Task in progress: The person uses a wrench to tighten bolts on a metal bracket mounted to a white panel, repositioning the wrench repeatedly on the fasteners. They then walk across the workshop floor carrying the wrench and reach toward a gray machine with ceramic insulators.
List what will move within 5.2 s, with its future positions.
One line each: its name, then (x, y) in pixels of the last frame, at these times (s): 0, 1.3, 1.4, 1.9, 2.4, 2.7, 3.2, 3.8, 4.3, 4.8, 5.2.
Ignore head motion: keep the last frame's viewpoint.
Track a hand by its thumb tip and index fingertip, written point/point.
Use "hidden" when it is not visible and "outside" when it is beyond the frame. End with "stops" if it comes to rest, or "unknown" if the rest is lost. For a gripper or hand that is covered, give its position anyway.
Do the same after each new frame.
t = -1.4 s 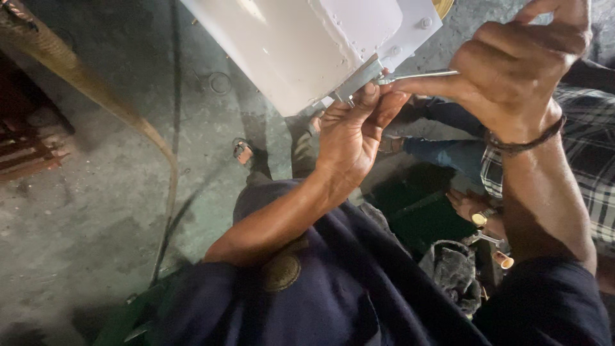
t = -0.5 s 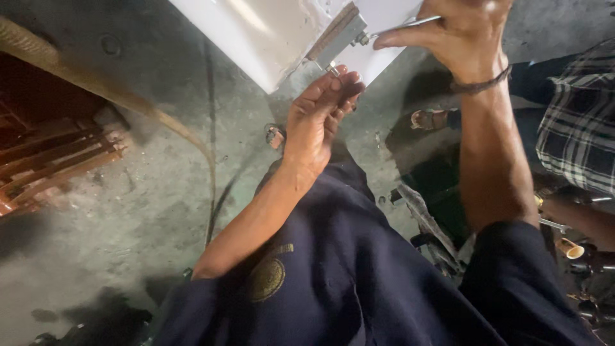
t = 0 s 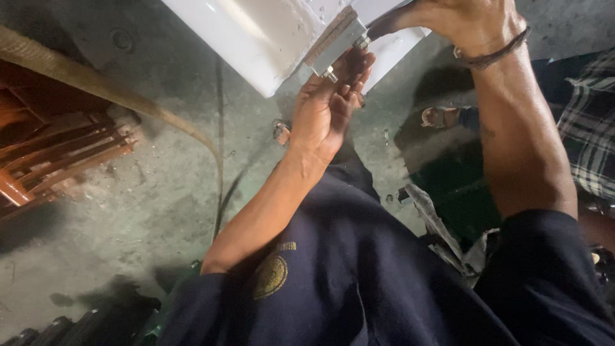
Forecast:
small silver open-end wrench: (396, 12) (387, 17) (387, 17) (387, 17) (377, 22) (366, 33) (368, 27) (354, 46) (324, 42) (288, 32) (280, 39)
left hand: (340, 69)/(350, 50) (342, 66)/(348, 51) (342, 66)/(347, 50) (342, 66)/(348, 54) (340, 69)/(348, 54) (340, 70)/(348, 53) (337, 65)/(348, 51) (299, 77)/(307, 73) (286, 76)/(292, 75) (267, 56)/(270, 52) (240, 54)/(245, 51)
right hand: (397, 24)/(404, 8) (375, 35)/(407, 6) (374, 33)/(407, 8) (373, 38)/(407, 14) (352, 42)/(384, 20) (344, 39)/(368, 31) (355, 36)/(373, 26) (333, 59)/(368, 43) (308, 52)/(327, 45) (289, 31)/(279, 25) (257, 23)/(274, 32)

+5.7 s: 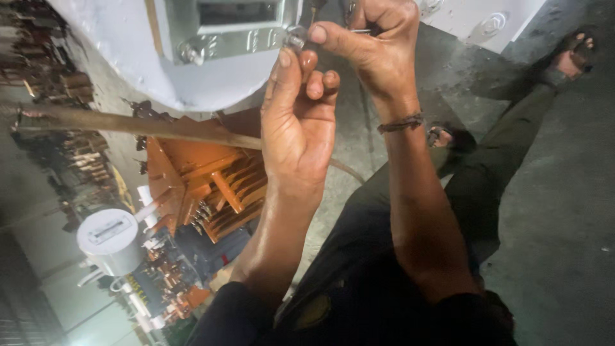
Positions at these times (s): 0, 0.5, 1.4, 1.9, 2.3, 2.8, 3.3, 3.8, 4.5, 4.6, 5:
small silver open-end wrench: (354, 31) (370, 24) (402, 11) (411, 25) (402, 37) (406, 4) (404, 16) (406, 32) outside outside outside
left hand: (279, 61)/(290, 59) (309, 52)/(323, 48) (338, 75)/(348, 71) (341, 58)/(355, 52) (343, 61)/(354, 54) (342, 72)/(354, 67) (336, 77)/(348, 70) (340, 72)/(351, 69) (349, 69)/(359, 61) stops
right hand: (316, 28)/(365, 47) (358, 39)/(363, 63) (371, 45)/(411, 11) (386, 28)/(418, 34) (384, 36)/(408, 48) (384, 30)/outside (374, 43)/(423, 9) (379, 46)/(416, 35) (391, 28)/outside (395, 22)/outside (393, 28)/outside

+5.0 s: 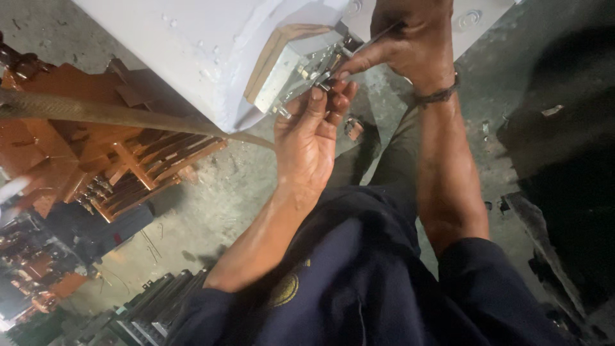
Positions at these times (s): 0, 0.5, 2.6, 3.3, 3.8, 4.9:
small silver open-end wrench: (370, 42) (364, 52) outside hidden hidden (192, 117)
left hand: (315, 94)/(327, 90) (316, 95)/(328, 91) (335, 30)/(347, 22) (222, 119)/(223, 110) (264, 137)/(267, 130) (188, 116)/(212, 101)
right hand: (349, 59)/(384, 48) (336, 70)/(374, 54) outside (436, 114)/(451, 120) (418, 47)/(459, 74) (214, 137)/(213, 114)

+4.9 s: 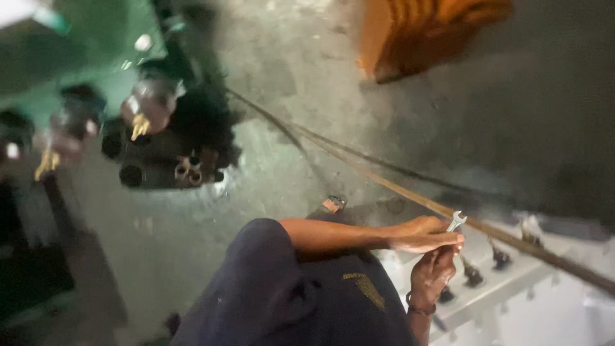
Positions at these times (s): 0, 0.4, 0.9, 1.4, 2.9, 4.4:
small silver open-end wrench: (454, 225) (337, 150) (201, 233) (177, 183) hidden hidden
long brown braided hose with metal nozzle: (428, 204) (428, 204) (428, 204) (428, 204) (428, 204) (551, 324)
left hand: (462, 238)/(456, 247) (344, 155)/(356, 162) (209, 240)/(218, 230) (188, 188)/(180, 178) (348, 151)/(354, 151) (565, 342)/outside
right hand: (434, 243)/(443, 232) (547, 249)/(544, 255) (332, 209)/(341, 204) (311, 209)/(320, 205) (339, 246)/(352, 259) unknown

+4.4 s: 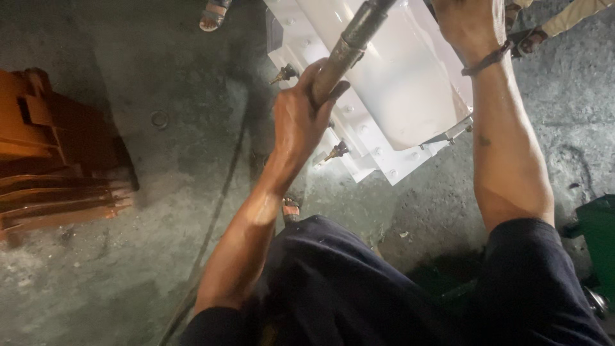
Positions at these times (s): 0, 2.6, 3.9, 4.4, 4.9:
long brown braided hose with metal nozzle: (332, 75) outside outside outside outside
left hand: (333, 95)/(325, 58) outside unknown

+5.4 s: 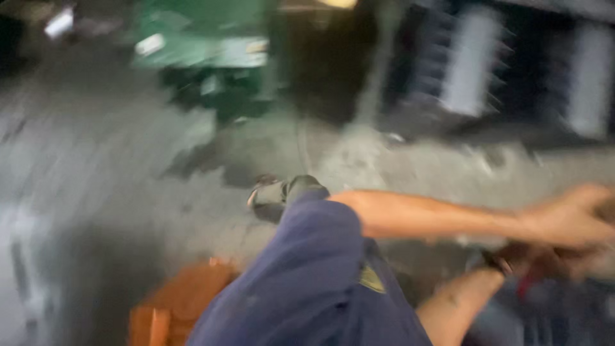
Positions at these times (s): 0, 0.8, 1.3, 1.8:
long brown braided hose with metal nozzle: (581, 258) outside outside outside
right hand: (554, 218)/(570, 231) outside outside outside

